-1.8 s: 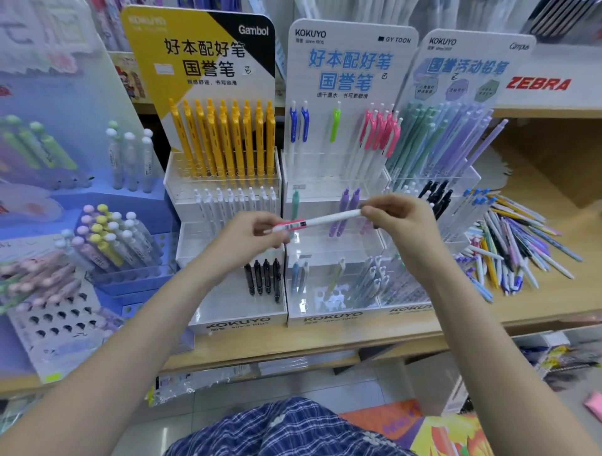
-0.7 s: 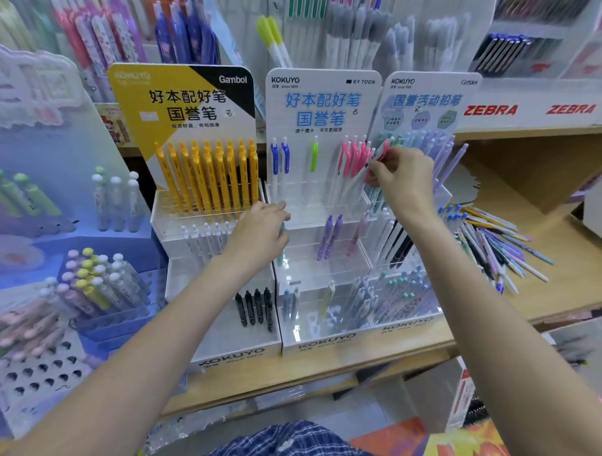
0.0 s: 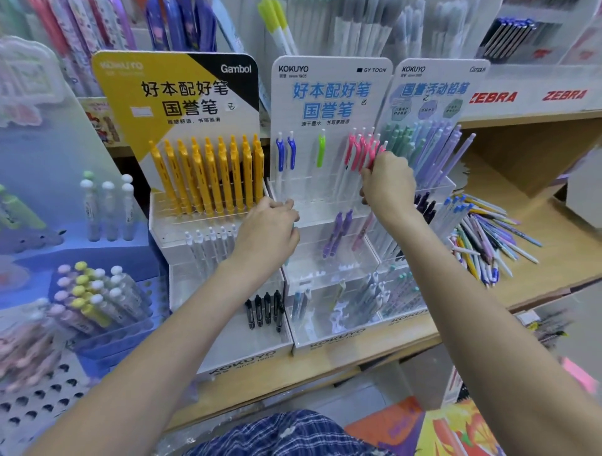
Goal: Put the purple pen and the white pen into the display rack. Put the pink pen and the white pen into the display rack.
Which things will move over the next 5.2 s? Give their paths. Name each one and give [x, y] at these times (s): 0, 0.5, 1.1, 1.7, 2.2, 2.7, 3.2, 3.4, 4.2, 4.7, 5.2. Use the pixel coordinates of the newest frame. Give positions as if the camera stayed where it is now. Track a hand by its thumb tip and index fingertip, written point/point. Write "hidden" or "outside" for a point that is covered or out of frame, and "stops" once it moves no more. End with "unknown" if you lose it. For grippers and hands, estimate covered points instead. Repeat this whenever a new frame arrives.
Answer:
white pen with pink clip: hidden hidden [446, 249] [446, 249] [446, 249] [446, 249] [446, 249] [446, 249] [432, 251] [477, 250] [458, 258]
white pen with blue clip: hidden hidden hidden hidden hidden hidden hidden hidden [436, 245] [485, 235] [467, 253]
plain white pen: hidden hidden hidden hidden hidden hidden hidden hidden [508, 221] [500, 217] [511, 209]
white pen with green clip: hidden hidden hidden hidden hidden hidden hidden hidden [523, 255] [529, 254] [524, 276]
pile of assorted pens: [487, 235] [487, 235] [487, 235] [487, 235] [466, 227] [458, 229] [475, 226] [482, 224] [486, 235] stops
left hand: [295, 221]/[299, 207] [327, 224]/[333, 214] [475, 261]/[473, 256] [475, 240]/[468, 232] [469, 238]/[448, 221] [470, 253]/[452, 229] [469, 254]/[452, 237] [471, 242]/[453, 252] [446, 250]/[437, 254] [487, 249]/[494, 244] [464, 273]/[470, 261]
right hand: [375, 171]/[373, 180] [427, 221]/[428, 227] [474, 294]/[470, 286] [499, 229]/[499, 222] [474, 211]/[469, 202] [446, 194]/[438, 190] [492, 213]/[484, 210] [498, 241]/[500, 245] [502, 230]/[514, 228] [489, 227]/[497, 232] [482, 234]/[497, 241]

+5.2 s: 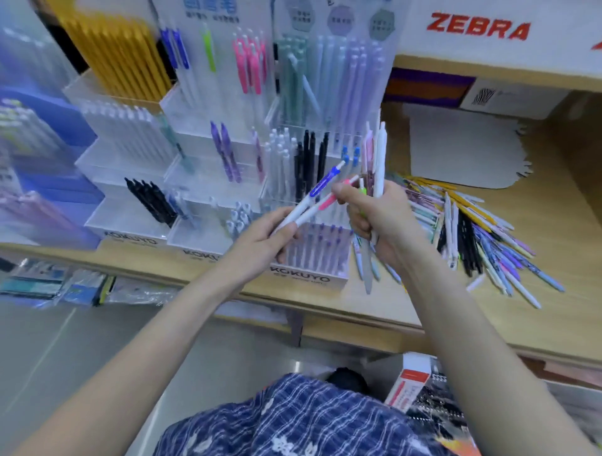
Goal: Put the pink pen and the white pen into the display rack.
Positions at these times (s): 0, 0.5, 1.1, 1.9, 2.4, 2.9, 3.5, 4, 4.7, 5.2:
white pen with pink clip: [312, 211] [235, 87] [223, 66] [234, 78] hidden hidden hidden hidden hidden hidden
white pen with blue clip: [307, 200] [159, 126] [171, 55] [180, 74] [187, 29] [195, 52] [199, 67] stops
plain white pen: [380, 165] [277, 20] [222, 8] [230, 44] outside outside [184, 16] [98, 47] [92, 81] [143, 128]
pink patterned pen: [368, 165] [274, 23] [227, 16] hidden hidden outside [195, 16] [140, 43] [115, 48] [167, 114]
white pen with green clip: [366, 254] hidden hidden hidden outside hidden hidden hidden [124, 80] [166, 140]
left hand: [293, 221]/[308, 211] [133, 144]/[150, 141] [159, 75]/[157, 69] [157, 85]/[159, 84] [150, 83]/[166, 77] [146, 97]/[164, 95] [145, 94]/[166, 92] [94, 33]/[100, 33] [88, 67]/[94, 40] [63, 91]/[92, 93]
right hand: [335, 185]/[344, 198] [256, 54]/[260, 66] [231, 34]/[229, 34] [231, 62]/[251, 84] outside [190, 9]/[195, 14] [178, 44]/[200, 48] [130, 52]/[139, 84] [99, 84]/[113, 88] [154, 127]/[163, 135]

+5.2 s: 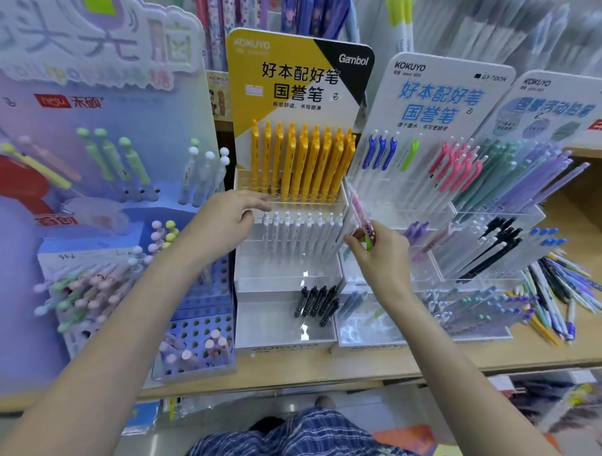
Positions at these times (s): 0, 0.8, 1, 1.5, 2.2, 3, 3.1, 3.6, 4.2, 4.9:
plain white pen: [344, 235] [259, 232] [253, 235] [258, 234] hidden hidden hidden hidden hidden hidden
pink patterned pen: [362, 216] [248, 216] [245, 219] [274, 210] [383, 213] [454, 242] [455, 242] [441, 247] stops
white pen with green clip: [369, 244] hidden hidden hidden [407, 227] [478, 249] [475, 253] [482, 249] [443, 169] [419, 162]
left hand: [246, 206]/[271, 202] [214, 217]/[241, 201] [214, 221]/[240, 206] [265, 197]/[266, 192] [399, 199]/[381, 195] [368, 222]/[376, 199] [367, 223]/[376, 200] [352, 217]/[361, 198] [354, 206]/[363, 191] [349, 205]/[361, 192]
right hand: [348, 231]/[357, 237] [255, 225]/[266, 231] [254, 230]/[263, 231] [268, 239]/[284, 229] [373, 217]/[389, 225] [466, 233]/[469, 239] [461, 238]/[464, 241] [457, 233]/[459, 247] [459, 132]/[454, 148] [427, 133]/[435, 151]

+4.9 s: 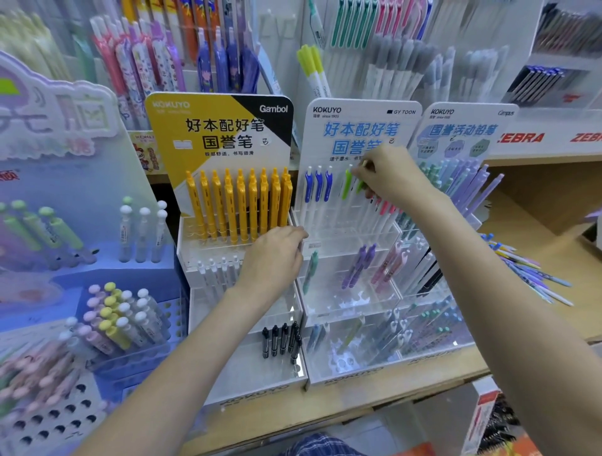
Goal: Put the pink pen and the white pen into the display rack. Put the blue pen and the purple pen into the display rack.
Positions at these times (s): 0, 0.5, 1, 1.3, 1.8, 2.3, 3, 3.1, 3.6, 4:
bunch of blue and purple pens: hidden hidden hidden hidden hidden hidden [547, 268] [547, 268] [535, 274] [553, 287]
pile of assorted pens: [522, 268] [522, 268] [522, 268] [522, 268] [522, 268] [540, 265] [526, 264] [521, 263] [495, 264] [478, 276]
left hand: [295, 240]/[307, 225] [299, 237]/[308, 226] [322, 225]/[327, 210] [497, 240]/[499, 230] [505, 296]/[499, 281] [489, 319]/[482, 299] [507, 317]/[473, 288] [504, 315]/[471, 285] [507, 314]/[491, 281] [513, 302]/[504, 283]
right hand: [358, 165]/[367, 181] [355, 180]/[360, 180] [399, 158]/[399, 143] [542, 227]/[541, 228] [534, 322]/[520, 288] [514, 305]/[503, 278] [533, 301]/[519, 277] [531, 297]/[517, 276] [523, 277]/[524, 264] [549, 297]/[550, 282]

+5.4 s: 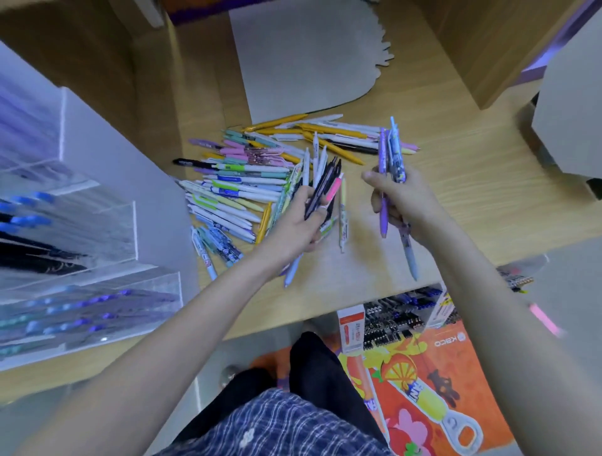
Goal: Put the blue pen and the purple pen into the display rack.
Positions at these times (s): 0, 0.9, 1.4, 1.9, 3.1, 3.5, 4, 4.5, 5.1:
black pen: [320, 190] outside outside outside outside stops
white pen with pink clip: [325, 201] outside outside outside outside hidden outside outside outside
light blue patterned pen: [300, 252] outside outside outside outside outside outside outside outside
bunch of blue and purple pens: [394, 188] outside outside outside outside hidden outside outside outside
left hand: [325, 207]/[327, 207] outside outside outside outside outside outside outside outside
right hand: [365, 176]/[372, 181] outside outside outside outside unknown

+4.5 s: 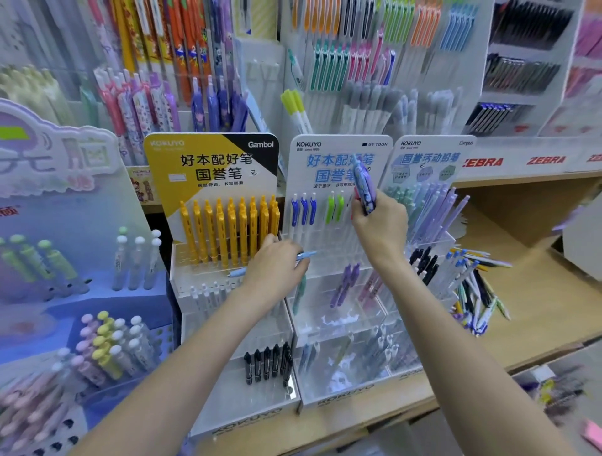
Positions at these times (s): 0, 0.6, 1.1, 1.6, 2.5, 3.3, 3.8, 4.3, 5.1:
light blue patterned pen: [273, 263] [272, 262] [272, 263] [273, 263] [273, 263] [273, 266] [312, 264] [374, 278] [358, 290]
bunch of blue and purple pens: [365, 191] [362, 181] [355, 167] [360, 177] [356, 167] [356, 164] [374, 246] [427, 270] [420, 272]
left hand: [310, 250]/[304, 251] [310, 249]/[303, 252] [311, 250]/[304, 250] [310, 250]/[304, 248] [310, 250]/[304, 249] [308, 252]/[301, 257] [324, 259]/[333, 258] [383, 277]/[378, 277] [292, 331]/[301, 314]
right hand: [356, 195]/[360, 211] [356, 194]/[364, 207] [346, 180]/[359, 189] [350, 190]/[361, 202] [359, 189]/[369, 193] [357, 182]/[368, 181] [338, 244]/[342, 256] [388, 267]/[401, 280] [389, 273]/[391, 278]

